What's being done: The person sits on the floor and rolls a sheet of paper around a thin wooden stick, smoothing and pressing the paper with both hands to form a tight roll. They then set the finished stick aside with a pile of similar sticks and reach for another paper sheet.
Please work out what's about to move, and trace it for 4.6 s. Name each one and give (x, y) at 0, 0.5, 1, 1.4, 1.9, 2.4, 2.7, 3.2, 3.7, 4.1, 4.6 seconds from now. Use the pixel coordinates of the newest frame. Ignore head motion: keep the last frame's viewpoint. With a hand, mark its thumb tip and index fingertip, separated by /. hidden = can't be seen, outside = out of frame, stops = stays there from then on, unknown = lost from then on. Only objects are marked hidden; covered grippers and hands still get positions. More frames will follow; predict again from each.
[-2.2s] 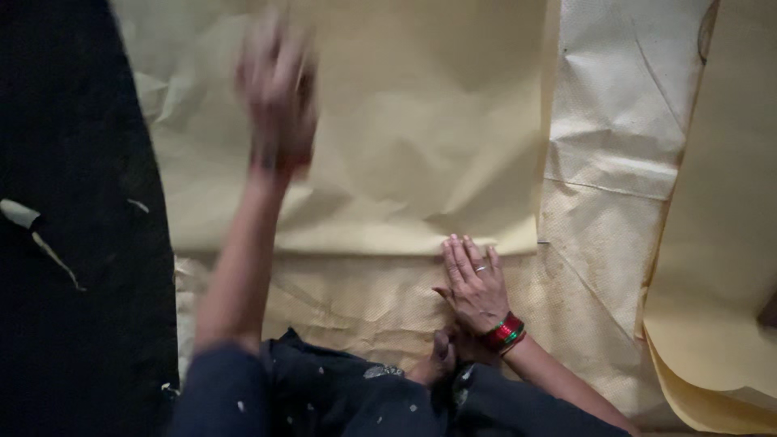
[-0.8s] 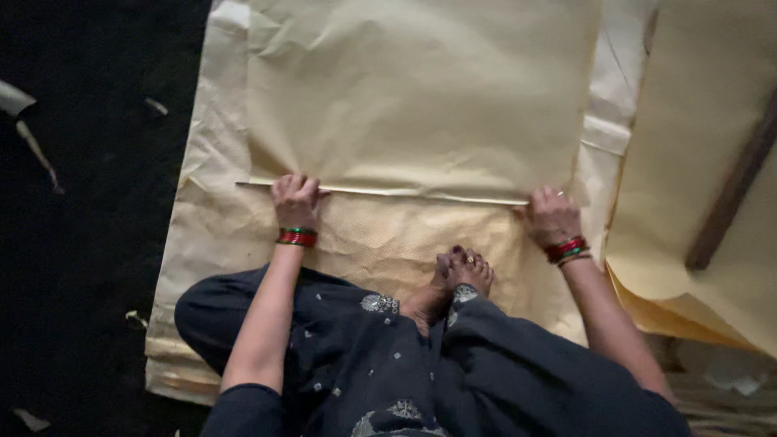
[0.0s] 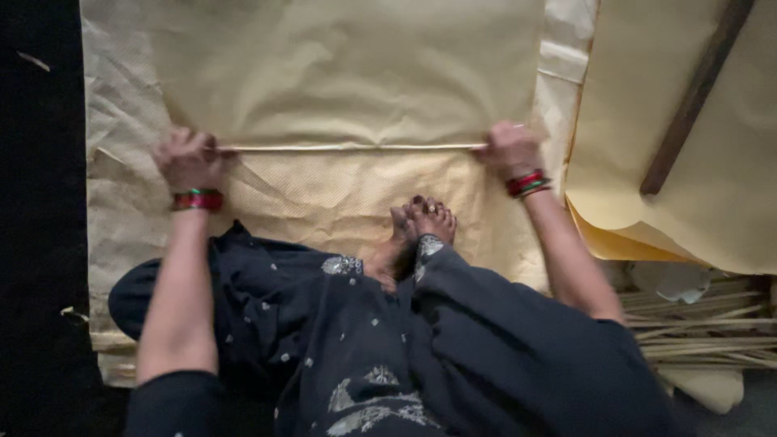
tan paper sheet: (350, 79) (347, 89) (347, 85) (349, 84) (354, 91) (349, 90) (354, 88) (360, 87) (359, 93) (360, 105) (369, 102)
thin rolling stick: (352, 147) (350, 151) (349, 151) (355, 150) (356, 152) (351, 151) (356, 150) (359, 142) (360, 136) (362, 128) (363, 124)
left hand: (242, 148)/(226, 144) (258, 152)/(239, 141) (349, 149)/(339, 135) (240, 149)/(221, 143) (287, 152)/(272, 146) (252, 155)/(240, 152) (254, 151)/(247, 150) (265, 152)/(245, 137) (281, 141)/(232, 124) (274, 117)/(227, 98) (333, 123)/(337, 114)
right hand: (464, 148)/(474, 139) (459, 149)/(468, 141) (386, 138)/(387, 139) (467, 150)/(480, 144) (419, 146)/(420, 139) (470, 152)/(480, 143) (476, 151)/(480, 147) (458, 156)/(486, 131) (440, 125)/(492, 106) (445, 100)/(494, 83) (436, 106)/(476, 79)

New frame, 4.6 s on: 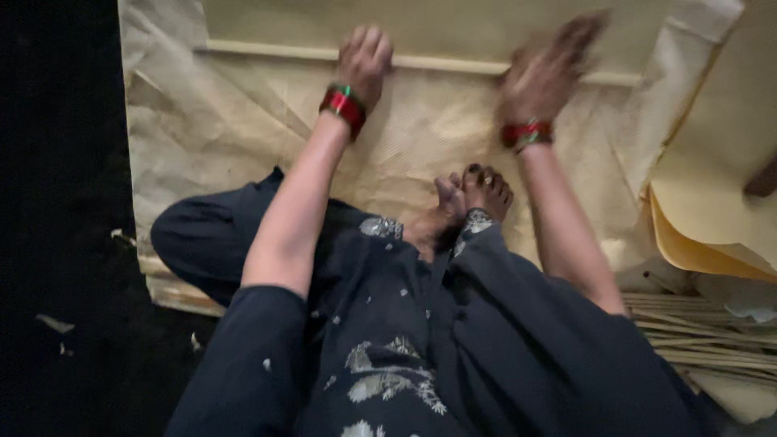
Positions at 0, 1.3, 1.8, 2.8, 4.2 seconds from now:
tan paper sheet: (431, 36) (438, 62) (441, 35) (445, 62) (444, 60)
thin rolling stick: (420, 63) (424, 126) (424, 93) (420, 122) (428, 110)
left hand: (385, 58)/(392, 48) (411, 129)/(398, 119) (415, 92)/(403, 78) (422, 115)/(418, 104) (417, 111)/(418, 98)
right hand: (510, 50)/(570, 20) (506, 93)/(551, 57) (525, 37)/(579, 1) (508, 103)/(551, 66) (519, 96)/(566, 59)

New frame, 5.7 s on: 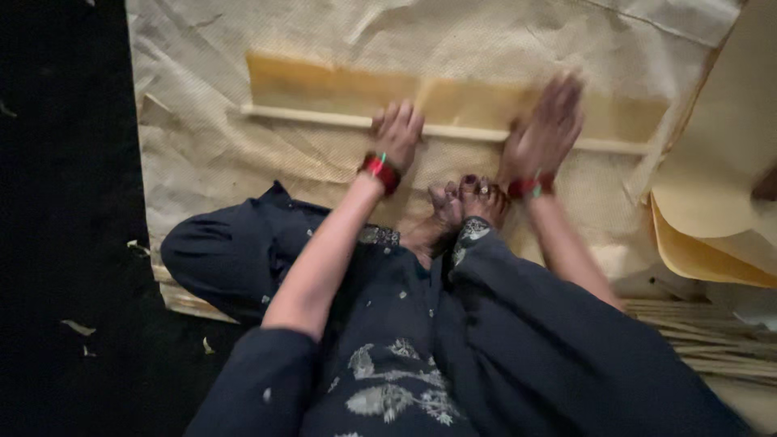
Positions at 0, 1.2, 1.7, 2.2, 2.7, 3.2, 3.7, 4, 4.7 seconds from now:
tan paper sheet: (449, 112) (390, 117) (418, 132) (424, 128) (437, 76) (436, 35) outside outside (357, 61)
thin rolling stick: (442, 131) (385, 118) (412, 133) (420, 129) (432, 78) (431, 35) outside outside (350, 62)
left hand: (419, 131)/(418, 118) (356, 126)/(351, 117) (414, 126)/(412, 113) (397, 86)/(371, 45) (397, 36)/outside outside outside outside (356, 69)/(340, 58)
right hand: (516, 107)/(564, 70) (541, 59)/(590, 27) (593, 111)/(614, 54) (445, 84)/(486, 55) (421, 15)/outside outside outside outside outside

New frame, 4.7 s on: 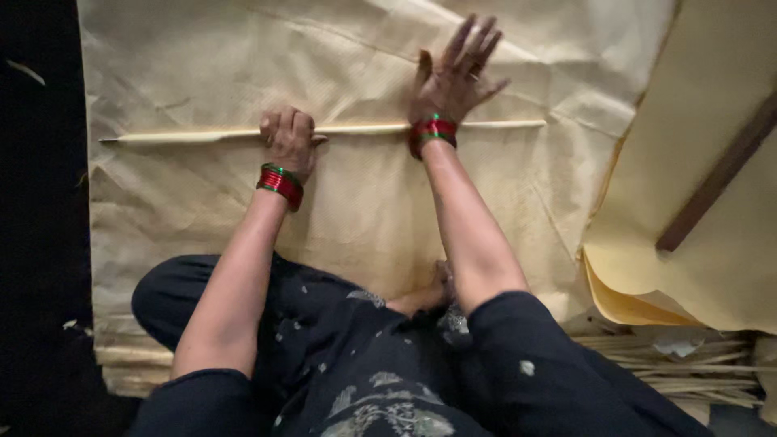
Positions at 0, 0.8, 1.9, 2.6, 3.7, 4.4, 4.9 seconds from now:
tan paper sheet: (330, 130) (297, 148) (354, 177) (365, 132) (398, 115) (403, 175) (385, 199)
thin rolling stick: (323, 131) (287, 146) (344, 179) (358, 131) (392, 115) (397, 174) (377, 198)
left hand: (326, 133)/(312, 124) (296, 148)/(275, 138) (341, 175)/(319, 162) (368, 138)/(346, 118) unknown
right hand: (424, 50)/(475, 16) (443, 81)/(487, 52) (393, 162)/(432, 133) (396, 89)/(437, 57) (352, 77)/(392, 38) (499, 178)/(512, 122) (491, 176)/(529, 150)

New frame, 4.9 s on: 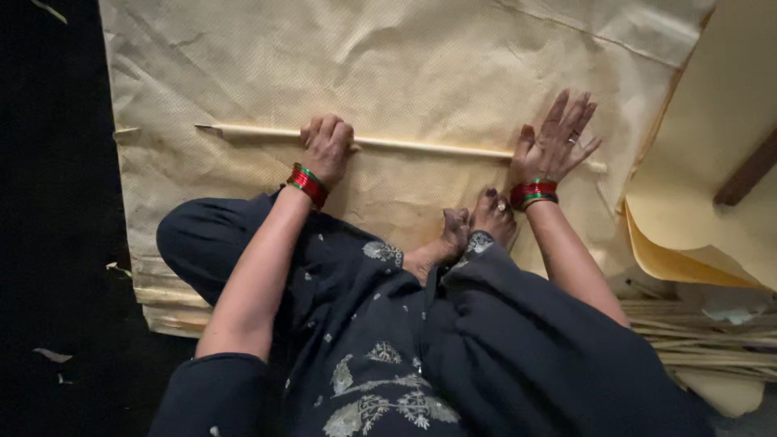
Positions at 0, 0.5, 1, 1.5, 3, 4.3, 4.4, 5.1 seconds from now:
tan paper sheet: (410, 147) (416, 132) (411, 126) (421, 127) (404, 126) (371, 161) stops
thin rolling stick: (402, 146) (407, 132) (400, 126) (411, 129) (392, 128) (360, 163) stops
white plastic glue tub: (722, 303) (722, 303) (722, 303) (722, 303) (722, 303) (722, 303) (721, 302) outside
left hand: (358, 148)/(352, 134) (345, 133)/(347, 124) (342, 116)/(345, 117) (365, 126)/(346, 123) (378, 129)/(380, 121) (351, 162)/(358, 160) (353, 159)/(358, 159) (359, 162)/(365, 154)
right hand: (526, 119)/(571, 88) (517, 115)/(550, 90) (460, 140)/(459, 131) (457, 140)/(453, 134) (494, 144)/(494, 139) (671, 285)/(677, 289) (668, 290)/(695, 298) (771, 340)/outside

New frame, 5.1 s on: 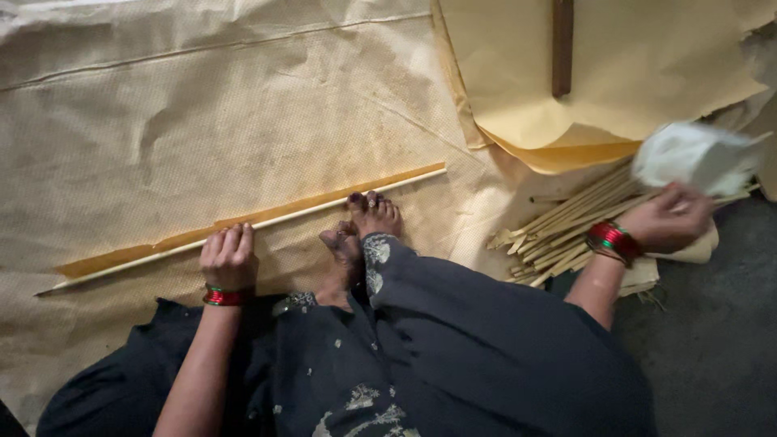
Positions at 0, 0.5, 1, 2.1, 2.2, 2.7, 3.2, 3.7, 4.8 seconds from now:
tan paper sheet: (255, 221) (262, 219) (262, 218) (255, 217) (256, 217) (257, 214) (286, 181) (287, 163) (293, 160)
thin rolling stick: (244, 229) (249, 227) (250, 226) (242, 226) (242, 226) (242, 224) (277, 189) (278, 167) (281, 162)
white plastic glue tub: (694, 160) (530, 80) (534, 78) (533, 73) (533, 73) (533, 73) (533, 73) hidden hidden
left hand: (244, 234)/(246, 224) (250, 238)/(249, 222) (257, 238)/(254, 220) (271, 232)/(265, 214) (272, 231)/(264, 213) (277, 228)/(268, 210) (305, 194)/(280, 177) (320, 175)/(303, 153) (326, 171)/(309, 153)
right hand: (674, 184)/(678, 183) (507, 106)/(545, 82) (490, 89)/(515, 71) (579, 83)/(580, 54) (574, 86)/(575, 56) (544, 75)/(533, 46) (369, 83)/(316, 87) (132, 189)/(93, 218) (131, 172)/(93, 195)

